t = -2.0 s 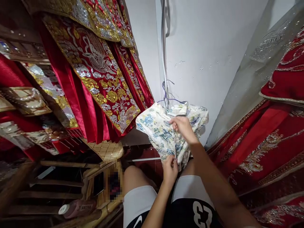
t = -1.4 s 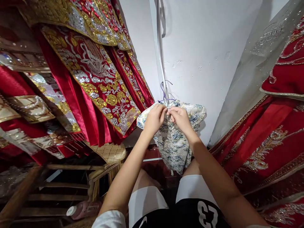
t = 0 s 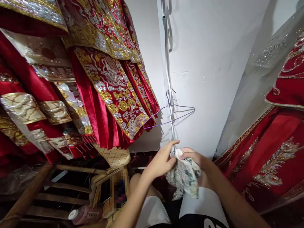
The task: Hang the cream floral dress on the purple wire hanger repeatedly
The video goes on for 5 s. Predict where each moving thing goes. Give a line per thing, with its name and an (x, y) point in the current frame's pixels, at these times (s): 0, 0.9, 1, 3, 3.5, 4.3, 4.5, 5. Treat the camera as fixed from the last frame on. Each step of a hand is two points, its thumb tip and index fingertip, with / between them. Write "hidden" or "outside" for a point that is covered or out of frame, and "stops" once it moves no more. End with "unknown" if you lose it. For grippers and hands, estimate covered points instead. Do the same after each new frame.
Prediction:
cream floral dress: (184, 173) (173, 152) (175, 151) (177, 141) (184, 134) (139, 187) (141, 187) (174, 139)
purple wire hanger: (170, 113) (170, 113) (170, 113) (170, 113) (174, 101) (156, 153) (160, 149) (180, 99)
left hand: (176, 160)/(183, 149) (148, 135)/(150, 135) (150, 133)/(152, 135) (135, 120)/(139, 117) (158, 123)/(157, 121) (162, 121)/(171, 129) (175, 128)/(175, 123) (160, 138)/(160, 136)
right hand: (181, 158)/(179, 157) (194, 129)/(187, 129) (196, 130)/(189, 130) (212, 107)/(207, 107) (206, 94)/(194, 92) (171, 158)/(169, 131) (174, 155)/(175, 130) (186, 118)/(190, 102)

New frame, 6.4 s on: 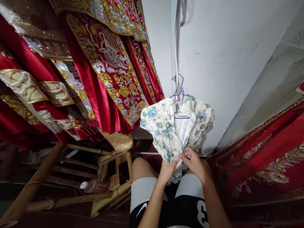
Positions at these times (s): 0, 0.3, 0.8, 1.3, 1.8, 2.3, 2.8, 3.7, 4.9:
cream floral dress: (175, 132) (173, 133) (175, 130) (178, 133) (175, 136) (182, 132) (169, 128) (186, 172) (170, 149)
left hand: (179, 158)/(175, 150) (174, 157)/(169, 149) (168, 157)/(164, 154) (178, 163)/(177, 168) (173, 112)/(176, 108) (176, 103)/(177, 107) (132, 114)/(134, 115) (193, 159)/(195, 164) (152, 142)/(145, 148)
right hand: (181, 153)/(184, 154) (181, 152)/(182, 155) (182, 155)/(181, 158) (181, 106)/(183, 112) (178, 106)/(183, 112) (178, 112)/(179, 116) (172, 135)/(177, 138) unknown

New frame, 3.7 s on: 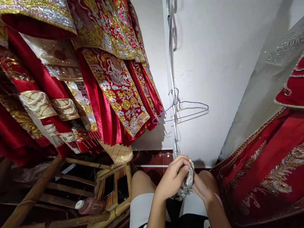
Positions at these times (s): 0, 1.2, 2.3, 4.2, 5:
cream floral dress: (187, 182) (171, 158) (177, 157) (193, 135) (180, 145)
purple wire hanger: (181, 110) (181, 110) (181, 110) (191, 96) (177, 104)
left hand: (192, 167)/(195, 173) (153, 152)/(145, 159) (156, 117)/(154, 125) (153, 108)/(153, 104) unknown

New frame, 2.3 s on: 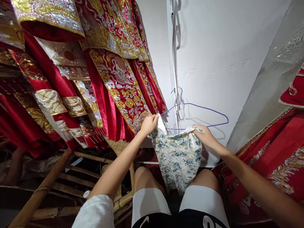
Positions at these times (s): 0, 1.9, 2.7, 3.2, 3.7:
cream floral dress: (178, 155) (194, 134) (181, 143) (174, 148) (173, 146)
purple wire hanger: (188, 113) (193, 96) (179, 104) (166, 111) (166, 111)
left hand: (159, 116)/(156, 123) (155, 108)/(155, 104) unknown
right hand: (191, 130)/(194, 134) (259, 103)/(242, 100) (176, 181)/(174, 152) (191, 159)/(193, 154) (179, 158)/(181, 170)

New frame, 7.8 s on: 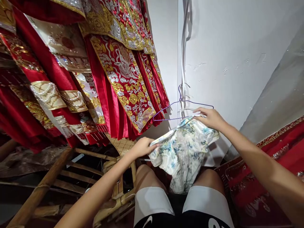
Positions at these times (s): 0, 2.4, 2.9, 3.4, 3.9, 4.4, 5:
cream floral dress: (184, 151) (190, 129) (164, 170) (185, 146) (180, 140) stops
purple wire hanger: (182, 108) (168, 96) (167, 139) (209, 99) (195, 104) stops
left hand: (161, 147)/(153, 151) (155, 114)/(156, 114) (174, 121)/(167, 118) (160, 130)/(168, 129) (179, 157)/(174, 149) (181, 161)/(177, 152) (183, 163)/(178, 153)
right hand: (192, 118)/(190, 115) (223, 92)/(202, 91) (185, 162)/(179, 136) (203, 123)/(211, 106) (192, 146)/(193, 136) (189, 156)/(188, 164) (190, 156)/(190, 164)

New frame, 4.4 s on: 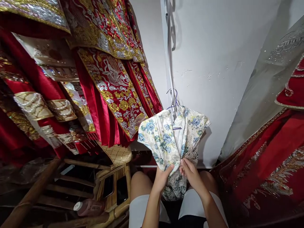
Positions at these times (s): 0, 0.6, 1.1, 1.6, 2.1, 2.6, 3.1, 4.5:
cream floral dress: (173, 144) (173, 143) (175, 143) (177, 140) (179, 142) (178, 145) (174, 137) (185, 179)
left hand: (174, 163)/(170, 155) (175, 166)/(171, 156) (176, 167)/(172, 156) (176, 170)/(173, 163) (184, 176)/(181, 179) (176, 123)/(177, 120) (135, 130)/(138, 134) (169, 150)/(175, 160)
right hand: (181, 158)/(181, 166) (182, 159)/(182, 166) (184, 159)/(186, 167) (176, 166)/(179, 176) (184, 121)/(187, 127) (180, 122)/(182, 127) (183, 145)/(187, 152) (181, 171)/(179, 167)

